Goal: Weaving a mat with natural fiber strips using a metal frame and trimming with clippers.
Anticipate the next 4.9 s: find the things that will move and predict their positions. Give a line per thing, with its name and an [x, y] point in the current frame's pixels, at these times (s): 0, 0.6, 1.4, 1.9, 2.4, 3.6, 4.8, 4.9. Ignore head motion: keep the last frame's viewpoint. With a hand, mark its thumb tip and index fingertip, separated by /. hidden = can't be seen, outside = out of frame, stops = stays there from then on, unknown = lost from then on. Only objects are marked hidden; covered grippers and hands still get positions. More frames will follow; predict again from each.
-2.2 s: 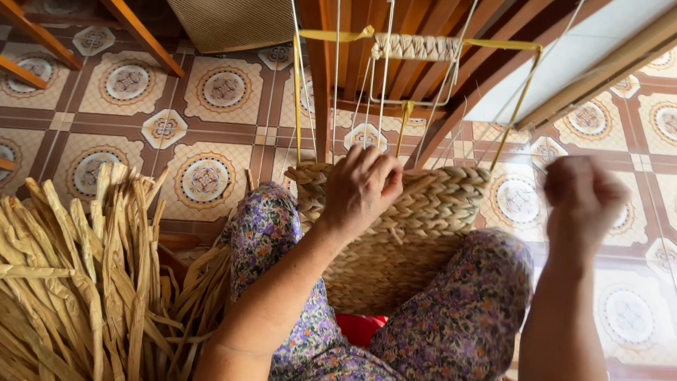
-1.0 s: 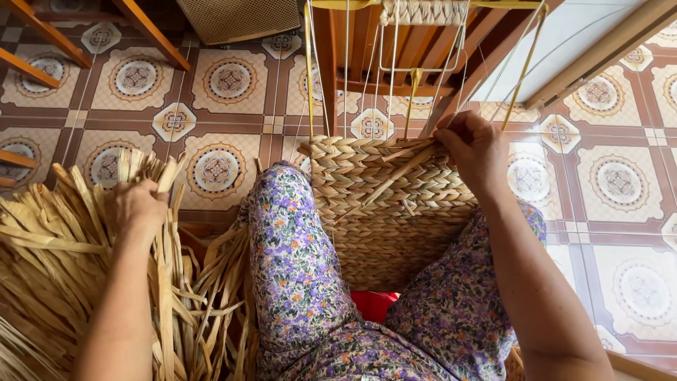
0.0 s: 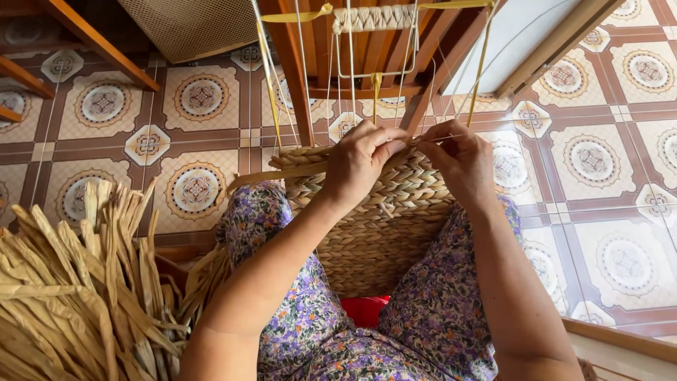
dried fiber strip: [301, 170] [303, 168] [273, 177] [295, 174] [292, 177] [274, 96] [384, 117] [380, 120]
left hand: [402, 146]/[403, 138] [407, 145]/[405, 137] [376, 142]/[375, 139] [405, 129]/[400, 131] [388, 153]/[373, 131] [364, 132]/[366, 117] [319, 169]/[324, 166] [309, 172]/[318, 165]
right hand: [422, 142]/[427, 139] [425, 162]/[430, 154] [414, 137]/[415, 132] [417, 130]/[417, 126] [404, 128]/[407, 126] [388, 122]/[394, 117] [379, 139]/[379, 133] [380, 139]/[383, 134]

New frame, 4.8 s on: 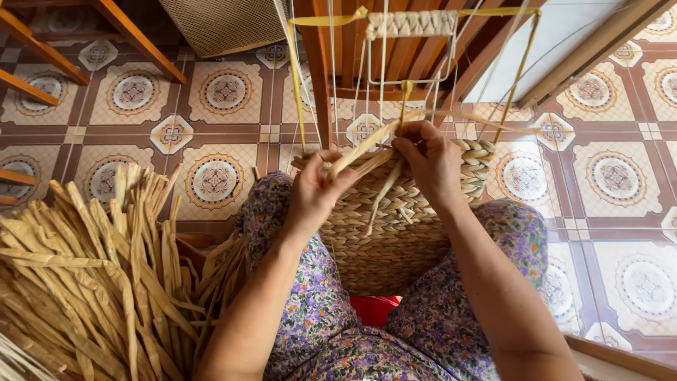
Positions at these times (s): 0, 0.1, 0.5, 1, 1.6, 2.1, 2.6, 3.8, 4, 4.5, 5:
dried fiber strip: [407, 119] [403, 122] [311, 162] [284, 180] [259, 198] [266, 214] [259, 246] [328, 141] [308, 157] [274, 159] [276, 153]
left hand: [339, 166]/[344, 164] [329, 169]/[338, 163] [238, 153]/[262, 137] [232, 186]/[257, 209] [373, 153]/[371, 150] [394, 153]/[396, 147] [373, 178]/[367, 141] [374, 134]/[378, 122] [358, 152]/[349, 106] [338, 153]/[334, 135] [355, 159]/[356, 154]
right hand: [400, 141]/[400, 134] [401, 140]/[404, 135] [408, 142]/[413, 138] [408, 140]/[404, 137] [400, 159]/[396, 143] [408, 142]/[406, 140] [396, 140]/[399, 139] [390, 136]/[391, 135] [376, 145]/[377, 144] [381, 141]/[381, 137] [389, 141]/[388, 137]

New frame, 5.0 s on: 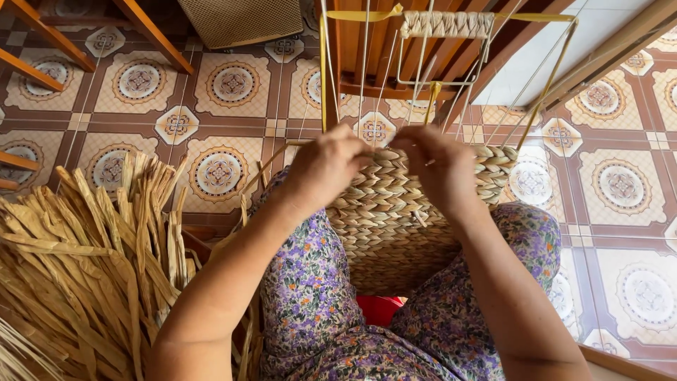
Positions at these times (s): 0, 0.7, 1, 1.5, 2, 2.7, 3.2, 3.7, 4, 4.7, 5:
dried fiber strip: [286, 147] [278, 193] [272, 193] [311, 185] [290, 184] [290, 184] [294, 183] [274, 186] [271, 190] [266, 192] [264, 198]
long wide dried fiber strip: hidden hidden hidden hidden [173, 269] [148, 192] [201, 186] [258, 178] [260, 179] [273, 185] [260, 194]
left hand: [364, 156]/[365, 151] [379, 161]/[378, 155] [356, 154]/[351, 144] [285, 136]/[281, 122] [173, 208]/[160, 211] [131, 93]/[144, 92] unknown
right hand: [401, 139]/[400, 135] [380, 139]/[378, 139] [375, 146]/[376, 139] [377, 142]/[380, 141] [405, 125]/[396, 123] [401, 129]/[393, 129] [379, 146]/[381, 137] [394, 160]/[398, 156] stops

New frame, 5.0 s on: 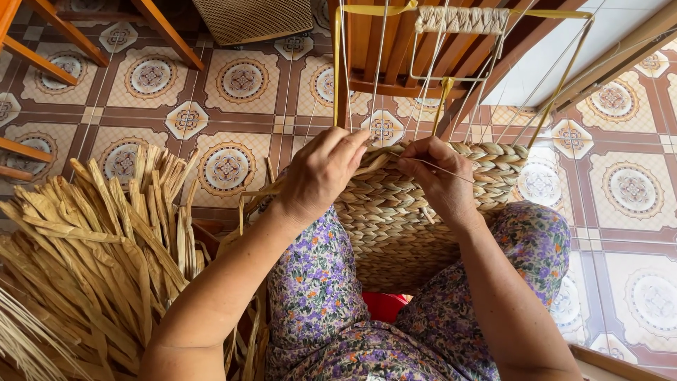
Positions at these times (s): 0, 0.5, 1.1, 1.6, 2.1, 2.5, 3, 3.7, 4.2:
dried fiber strip: [273, 192] [284, 208] [266, 208] [267, 196] [268, 186] [340, 162] [283, 141] [281, 135] hidden
long wide dried fiber strip: [270, 187] [279, 205] [274, 192] [270, 177] [288, 102] [267, 36] [264, 191] [287, 128] [236, 67]
left hand: [365, 149]/[367, 133] [379, 151]/[374, 148] [384, 144]/[379, 138] [366, 155]/[369, 144] [359, 138]/[362, 137] [301, 83]/[331, 51] [356, 160]/[346, 142] [352, 149]/[348, 138] [298, 87]/[338, 80]
right hand: [403, 162]/[407, 156] [400, 168]/[405, 161] [395, 150]/[400, 148] [404, 124]/[407, 125] [377, 129]/[382, 126] [374, 131]/[370, 128] [375, 124]/[378, 118] [361, 131]/[368, 128] [363, 124]/[362, 124]

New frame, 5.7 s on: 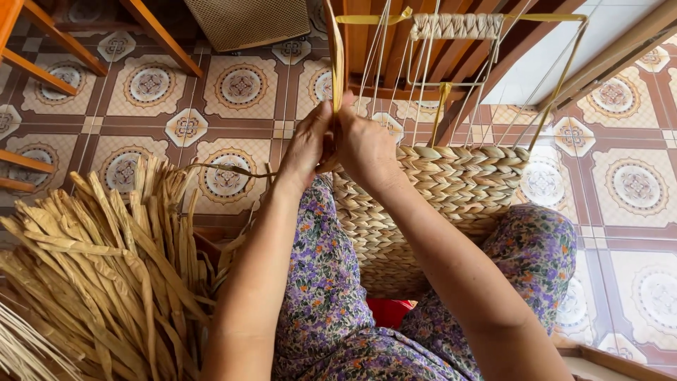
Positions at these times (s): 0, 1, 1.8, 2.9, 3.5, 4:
long wide dried fiber strip: [335, 53] [265, 127] [301, 111] [268, 142] [396, 196] [394, 199]
tan dried fiber strip: hidden hidden hidden hidden [433, 186] [426, 251]
left hand: [325, 106]/[343, 99] [329, 165]/[329, 154] [342, 139]/[350, 131] [315, 139]/[326, 134] [345, 135]/[352, 134] [359, 138]/[354, 134]
right hand: [336, 120]/[345, 123] [308, 133]/[338, 135] [361, 110]/[363, 105] [365, 141]/[362, 123] [437, 216]/[432, 225] [473, 283]/[450, 304]

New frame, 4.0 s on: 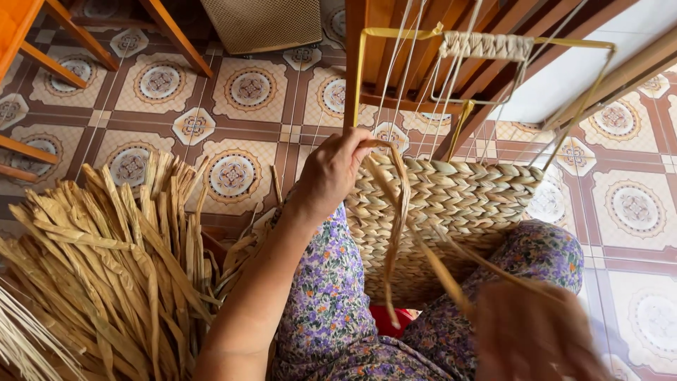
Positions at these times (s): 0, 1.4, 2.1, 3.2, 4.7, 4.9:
long wide dried fiber strip: [402, 206] [487, 150] [476, 166] [526, 206] [428, 160] [434, 156]
tan dried fiber strip: [434, 259] [479, 286] [403, 177] [403, 174] [422, 171] [425, 170]
left hand: [369, 145]/[365, 142] [365, 126]/[368, 127] [376, 130]/[378, 129] [389, 135]/[377, 116] [399, 134]/[397, 132] [394, 136]/[391, 118]
right hand: [482, 293]/[457, 313] [410, 182]/[410, 158] [444, 117]/[428, 130] [423, 189]/[431, 178] [446, 165]/[456, 164] [435, 184]/[447, 171]

